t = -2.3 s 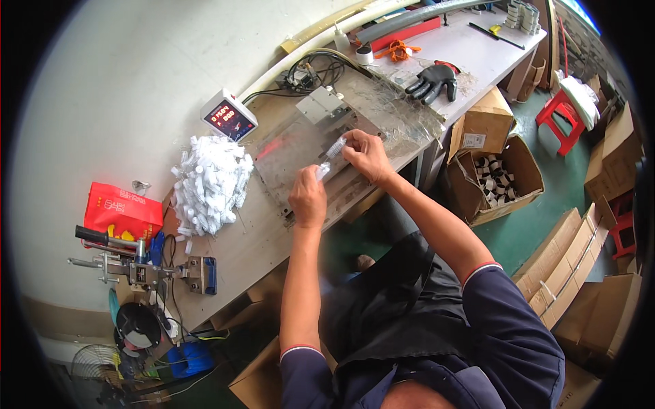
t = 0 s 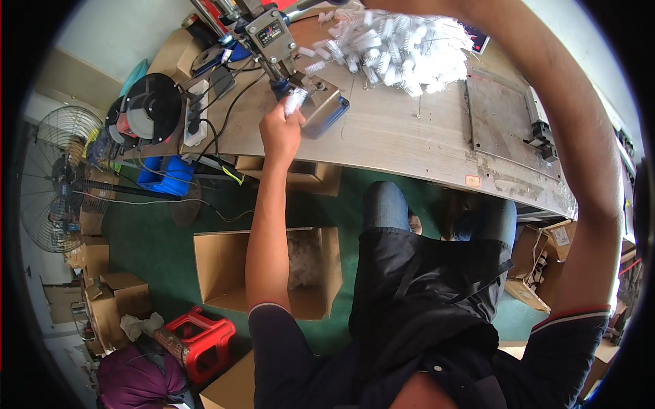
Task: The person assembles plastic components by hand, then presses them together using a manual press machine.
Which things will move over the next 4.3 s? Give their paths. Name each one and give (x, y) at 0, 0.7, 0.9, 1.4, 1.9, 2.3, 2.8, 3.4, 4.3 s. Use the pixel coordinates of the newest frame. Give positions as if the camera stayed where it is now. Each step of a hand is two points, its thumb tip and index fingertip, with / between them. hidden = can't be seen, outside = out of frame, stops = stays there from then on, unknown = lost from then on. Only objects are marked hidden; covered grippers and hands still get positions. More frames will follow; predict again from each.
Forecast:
bunch of small white wire brushes: (295, 100) (288, 100) (285, 102) (280, 104) (276, 119) (272, 215) hidden hidden hidden
press lever with black grip: hidden (349, 49) (347, 54) (342, 59) (345, 31) outside stops
left hand: (297, 106)/(301, 113) (290, 106)/(293, 106) (288, 106)/(291, 112) (284, 108)/(287, 116) (281, 125)/(282, 125) (273, 222)/(271, 216) (304, 257)/(293, 251) (370, 186)/(367, 175) (383, 69)/(368, 63)
right hand: outside (352, 67)/(372, 61) (348, 73)/(366, 65) (340, 79)/(356, 73) (358, 49)/(373, 44) (395, 23)/(395, 14) outside outside outside

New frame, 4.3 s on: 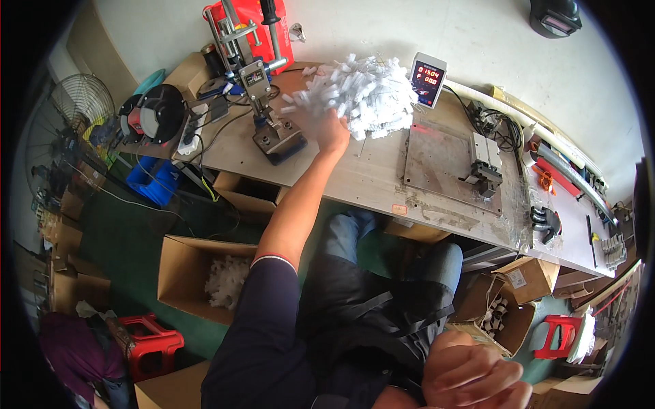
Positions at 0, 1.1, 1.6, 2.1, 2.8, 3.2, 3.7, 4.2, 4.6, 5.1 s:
small white wire brush: hidden (419, 172) (475, 193) (478, 190) (478, 188) (479, 186) (477, 185) (474, 183) (475, 187) (464, 194)
left hand: (341, 117)/(331, 112) (407, 170)/(421, 164) (405, 147)/(403, 135) (403, 150)/(402, 141) (403, 150)/(402, 143) (403, 149)/(401, 142) (450, 179)/(449, 173) (453, 183)/(452, 181) (454, 189)/(453, 186) (457, 193)/(459, 190)
right hand: outside (434, 195)/(435, 196) (474, 209)/(474, 213) (476, 204)/(476, 210) (478, 202)/(477, 206) (480, 190)/(479, 202) (482, 190)/(479, 199) (487, 190)/(478, 197) (483, 190)/(472, 194) (467, 194)/(463, 195)

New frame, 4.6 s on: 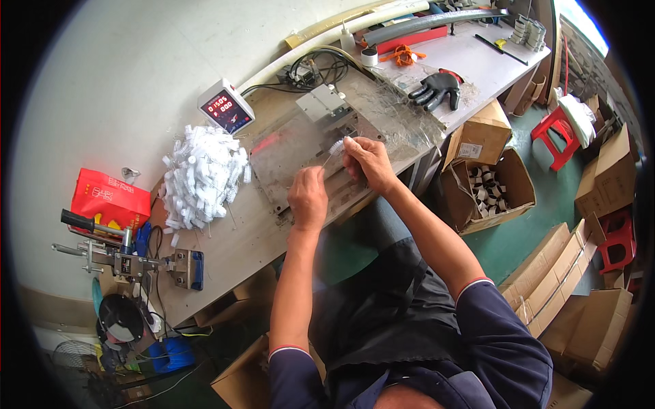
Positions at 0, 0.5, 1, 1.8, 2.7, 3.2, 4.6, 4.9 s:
small white wire brush: (337, 147) (335, 163) (330, 166) (329, 172) (247, 171) hidden (312, 157) (314, 156)
small white wire brush: hidden hidden hidden hidden hidden (294, 179) (346, 140) (347, 138)
left hand: (321, 170)/(318, 169) (328, 170)/(326, 165) (324, 171)/(322, 168) (328, 174)/(326, 177) (250, 176)/(240, 175) (283, 189)/(283, 181) (313, 161)/(307, 155) (314, 161)/(308, 156)
right hand: (345, 142)/(342, 153) (337, 160)/(336, 164) (334, 153)/(335, 165) (331, 167)/(336, 173) (333, 162)/(334, 169) (338, 158)/(337, 154) (352, 150)/(359, 151) (354, 148)/(361, 150)

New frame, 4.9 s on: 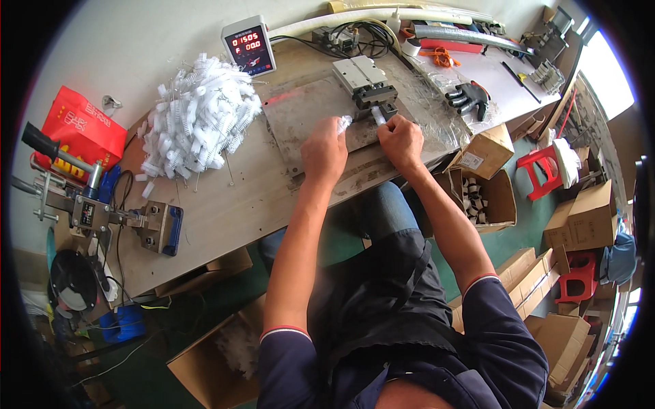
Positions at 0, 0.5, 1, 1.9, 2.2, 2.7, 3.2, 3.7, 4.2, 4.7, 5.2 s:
small white wire brush: (344, 123) (343, 122) (334, 121) (353, 118) (338, 130) (361, 142) (280, 148) (205, 180) (299, 168) (335, 149) (318, 127)
small white wire brush: (378, 116) (379, 114) (379, 114) (369, 112) (364, 120) (368, 140) hidden hidden hidden hidden hidden
small white wire brush: hidden hidden hidden hidden hidden hidden hidden hidden (315, 146) (377, 120) (374, 117)
left hand: (343, 128)/(337, 121) (343, 129)/(337, 122) (333, 126)/(329, 117) (345, 124)/(347, 118) (331, 134)/(333, 125) (350, 143)/(355, 133) (277, 153)/(273, 142) (206, 185)/(199, 182) (312, 166)/(309, 170) (348, 146)/(343, 144) (324, 126)/(317, 121)
right hand: (383, 127)/(387, 130) (385, 126)/(388, 128) (383, 123)/(386, 127) (378, 117)/(381, 125) (381, 117)/(378, 116) (369, 126)/(367, 131) (366, 124)/(363, 129) (363, 125)/(361, 130) (332, 155)/(329, 154) (373, 135)/(371, 143) (380, 128)/(383, 133)

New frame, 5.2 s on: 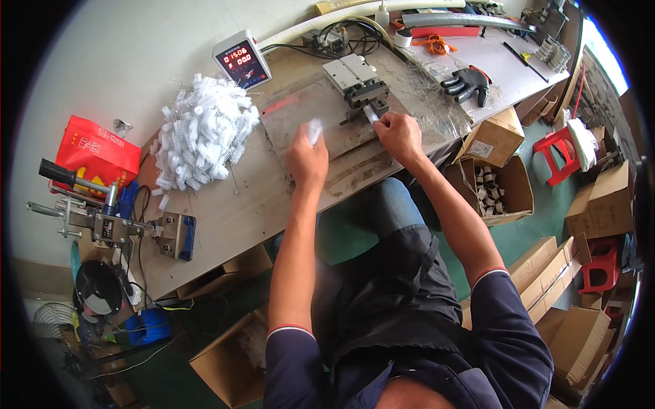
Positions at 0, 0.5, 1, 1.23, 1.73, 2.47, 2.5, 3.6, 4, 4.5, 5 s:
small white wire brush: (314, 131) (320, 129) (312, 130) (314, 132) (344, 121) (331, 138) (330, 139) (281, 141) (286, 147) (293, 156) (355, 156)
small white wire brush: (370, 115) (372, 112) (367, 112) (366, 110) (366, 111) (354, 124) (354, 124) hidden hidden hidden hidden
small white wire brush: hidden hidden hidden hidden hidden hidden hidden hidden hidden (311, 125) (359, 117)
left hand: (319, 129)/(313, 125) (324, 129)/(317, 126) (317, 130)/(309, 126) (319, 131)/(310, 126) (347, 124)/(340, 117) (331, 143)/(331, 135) (329, 144)/(330, 135) (285, 146)/(276, 139) (248, 155)/(241, 149) (298, 154)/(296, 149) (354, 154)/(351, 143)
right hand: (377, 125)/(382, 130) (378, 123)/(382, 125) (376, 118)/(381, 123) (373, 117)/(379, 123) (370, 117)/(377, 125) (363, 119)/(363, 118) (364, 118)/(362, 119) (360, 124)/(360, 125) (357, 127)/(358, 125) (353, 130)/(355, 129) (356, 131)/(357, 139)

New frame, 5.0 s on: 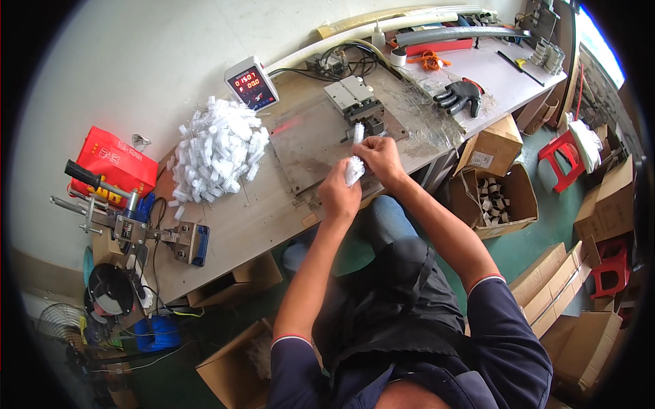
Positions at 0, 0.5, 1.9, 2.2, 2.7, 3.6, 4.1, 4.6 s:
small white wire brush: (354, 170) (319, 149) (320, 149) (324, 149) (347, 141) (322, 187) (313, 214) (268, 233)
small white wire brush: (358, 134) (368, 131) (365, 129) (364, 128) (360, 129) (342, 155) (316, 193) (271, 218)
left hand: (353, 168)/(350, 158) (323, 147)/(317, 146) (322, 151)/(318, 147) (328, 149)/(320, 145) (344, 148)/(341, 136) (317, 185)/(316, 176) (303, 213)/(303, 202) (271, 230)/(269, 224)
right hand: (355, 148)/(357, 155) (373, 142)/(376, 147) (369, 135)/(376, 139) (368, 133)/(374, 138) (366, 133)/(372, 139) (349, 155)/(347, 160) (318, 178)/(321, 182) (272, 212)/(269, 212)

